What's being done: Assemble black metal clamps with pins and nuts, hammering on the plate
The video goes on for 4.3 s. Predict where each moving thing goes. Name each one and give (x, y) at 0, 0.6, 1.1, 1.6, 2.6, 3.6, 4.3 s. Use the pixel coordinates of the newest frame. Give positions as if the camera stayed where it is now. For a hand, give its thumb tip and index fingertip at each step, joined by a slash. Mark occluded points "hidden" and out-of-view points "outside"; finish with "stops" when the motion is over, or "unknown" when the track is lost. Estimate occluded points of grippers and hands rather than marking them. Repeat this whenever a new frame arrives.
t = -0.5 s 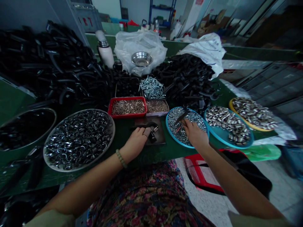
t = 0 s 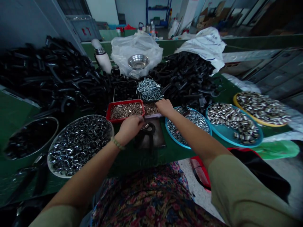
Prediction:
wooden-handled hammer: (188, 126) (195, 132) (195, 132) (195, 132) (187, 124) (200, 137) (200, 137)
small red-handled punch: (177, 129) (177, 129) (177, 129) (177, 129) hidden (151, 128) (149, 126)
left hand: (145, 122)/(143, 123) (152, 103)/(154, 104) (141, 124)/(142, 123) (144, 131)/(144, 132) (144, 134)/(145, 132) (141, 134)/(143, 131) (141, 134)/(143, 131)
right hand: (157, 106)/(156, 107) (149, 122)/(149, 123) (148, 123)/(148, 123) (150, 126)/(148, 125) (179, 132)/(177, 132) (152, 128)/(152, 128) (149, 125)/(150, 126)

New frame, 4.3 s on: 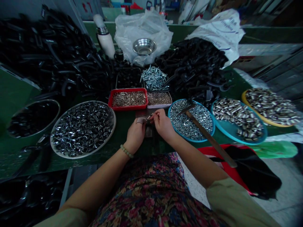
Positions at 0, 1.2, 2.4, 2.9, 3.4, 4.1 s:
black clamp assembly with lever: (149, 125) (154, 124) (153, 124) (153, 124) (143, 122) (154, 124)
small red-handled punch: (152, 116) (174, 116) hidden hidden (173, 116) (173, 116)
left hand: (144, 123)/(145, 121) (149, 122)/(149, 122) (149, 123)/(149, 121) (145, 132)/(150, 123) (137, 130)/(139, 120) (148, 131)/(151, 125)
right hand: (153, 115)/(153, 115) (171, 120)/(168, 117) (158, 118)/(156, 118) (162, 116)/(159, 116) (151, 124)/(151, 124) (154, 113)/(153, 114)

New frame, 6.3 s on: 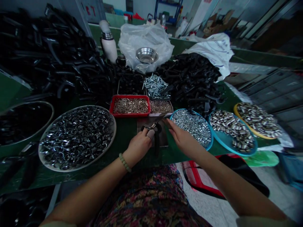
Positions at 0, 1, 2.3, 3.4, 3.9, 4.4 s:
wooden-handled hammer: (169, 122) (184, 131) (191, 141) hidden (217, 151) (217, 151)
black clamp assembly with lever: (155, 132) (155, 134) (158, 133) (153, 134) (151, 134) (162, 134)
left hand: (149, 141)/(153, 134) (159, 105)/(158, 107) (154, 135)/(154, 134) (59, 107)/(60, 104) (46, 114)/(44, 111) (37, 111)/(38, 114)
right hand: (171, 131)/(167, 118) (180, 137)/(179, 123) (181, 142)/(179, 130) unknown

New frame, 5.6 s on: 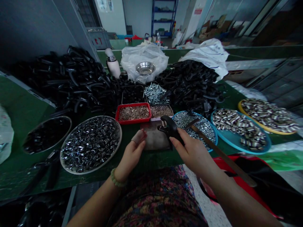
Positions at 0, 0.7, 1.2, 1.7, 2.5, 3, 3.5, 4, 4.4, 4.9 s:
black clamp assembly with lever: (170, 129) (42, 167) hidden hidden (39, 170) stops
silver bolt: hidden hidden hidden (164, 113) (158, 120) (155, 140) (148, 148) (149, 147) (203, 144) (203, 141)
small black saddle washer: hidden hidden hidden hidden (152, 118) (151, 142) (149, 145) (179, 146) (206, 147) (205, 148)
left hand: (146, 142)/(144, 131) (41, 170)/(40, 165) unknown
right hand: (172, 138)/(170, 132) (152, 99)/(157, 99) (157, 99)/(158, 99) (161, 114)/(162, 114) (158, 122)/(156, 120) (155, 135)/(154, 136) (150, 145)/(148, 144) (156, 157)/(148, 153) (207, 150)/(204, 142) (206, 150)/(203, 145)

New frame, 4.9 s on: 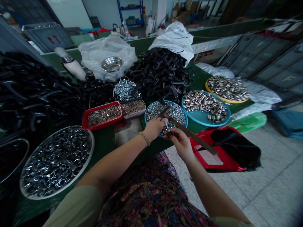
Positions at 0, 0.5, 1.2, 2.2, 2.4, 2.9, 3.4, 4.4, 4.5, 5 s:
black curved lever handle: hidden hidden hidden (52, 115) (75, 122) (115, 141) (122, 145) (128, 138) (128, 137) (127, 136)
silver bolt: (167, 128) (147, 135) (137, 136) (126, 131) (121, 136) (129, 139) (130, 145) hidden hidden hidden
small black saddle washer: (169, 134) (148, 141) (144, 139) (131, 135) (126, 142) hidden hidden hidden hidden hidden
left hand: (162, 125)/(165, 125) (145, 128)/(143, 128) (124, 137)/(130, 138) (63, 113)/(62, 114) (82, 115)/(84, 113) (118, 136)/(116, 131) (130, 147)/(129, 138) (128, 142)/(131, 130) (131, 141)/(134, 130) (128, 142)/(127, 130)
right hand: (170, 136)/(168, 131) (151, 143)/(147, 138) (140, 142)/(139, 137) (131, 135)/(131, 131) (128, 142)/(124, 139) (138, 147)/(128, 143) (137, 153)/(132, 151) (108, 115)/(109, 114) (105, 115)/(106, 113) (107, 112)/(105, 110)

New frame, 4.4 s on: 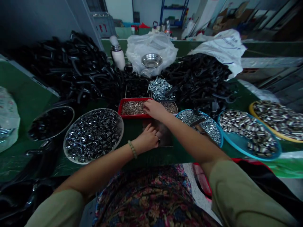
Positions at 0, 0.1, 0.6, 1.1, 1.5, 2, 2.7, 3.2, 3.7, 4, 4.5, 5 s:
wooden-handled hammer: (203, 132) (203, 132) (203, 132) (203, 132) (203, 132) (196, 130) (217, 144) (220, 144) stops
black curved lever handle: (158, 137) (157, 137) (157, 135) (157, 134) (157, 135) (158, 135) (160, 129) (159, 126) (157, 131) (153, 131) stops
silver barrel nut: hidden hidden hidden hidden hidden hidden hidden hidden (179, 126) (163, 127) (159, 129) (160, 128)
left hand: (157, 142)/(163, 131) (160, 141)/(164, 131) (157, 142)/(158, 129) (157, 142)/(158, 128) (158, 142)/(158, 128) (158, 142)/(157, 129) (160, 131)/(162, 126) (168, 126)/(158, 116) (164, 133)/(158, 121) (162, 134)/(154, 120) (162, 134)/(153, 118) (160, 134)/(154, 117)
right hand: (145, 109)/(145, 109) (140, 108)/(141, 106) (144, 106)/(141, 103) (163, 130)/(158, 128) (159, 130)/(156, 127) (195, 133)/(193, 128) (204, 132)/(204, 127) (242, 135)/(243, 132) (179, 131)/(176, 125) (164, 129)/(163, 126) (163, 129)/(161, 127) (163, 129)/(161, 127)

